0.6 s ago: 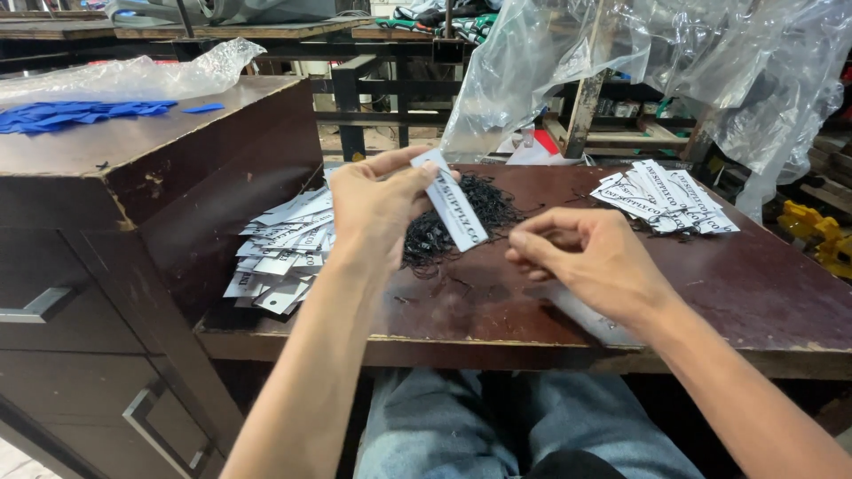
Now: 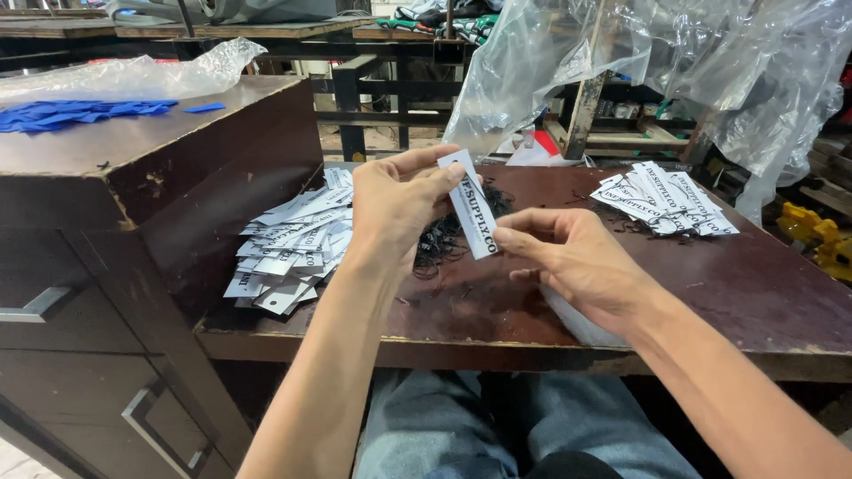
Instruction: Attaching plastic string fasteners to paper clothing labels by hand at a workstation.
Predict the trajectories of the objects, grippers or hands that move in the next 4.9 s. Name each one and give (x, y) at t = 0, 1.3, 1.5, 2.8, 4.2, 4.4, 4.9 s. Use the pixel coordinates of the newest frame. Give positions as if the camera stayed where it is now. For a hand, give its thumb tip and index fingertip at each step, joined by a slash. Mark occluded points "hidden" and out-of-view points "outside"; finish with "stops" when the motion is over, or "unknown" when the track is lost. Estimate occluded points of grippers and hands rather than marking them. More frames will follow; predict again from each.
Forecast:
white printed paper label: (470, 204) (642, 205) stops
white printed paper label: hidden hidden hidden (360, 218) (367, 239) (373, 239) (379, 238)
left hand: (469, 167)/(461, 146) (374, 206)/(378, 197) (329, 210)/(317, 193) (353, 185)/(363, 181) (357, 206)/(355, 192) (357, 207)/(354, 194) (367, 200)/(357, 191)
right hand: (488, 234)/(479, 229) (619, 192)/(623, 195) (590, 205)/(589, 209) (545, 223)/(541, 215) (448, 230)/(440, 226) (402, 222)/(396, 212) (397, 231)/(408, 234)

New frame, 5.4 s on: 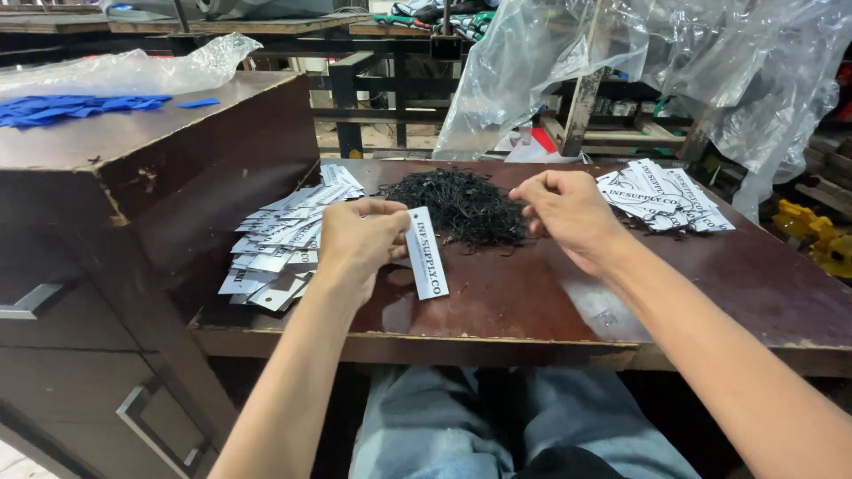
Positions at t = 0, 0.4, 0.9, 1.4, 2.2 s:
white printed paper label: (426, 253) (476, 250) (486, 260) (491, 267) (490, 268)
black plastic string fastener: (513, 201) (502, 235) (498, 227) hidden hidden
left hand: (411, 223)/(404, 212) (457, 223)/(462, 200) (478, 233)/(473, 213) (484, 239)/(481, 218) (482, 237)/(481, 217)
right hand: (517, 189)/(512, 196) (507, 223)/(517, 216) (501, 224)/(499, 217) (500, 235)/(497, 218) (494, 240)/(492, 229)

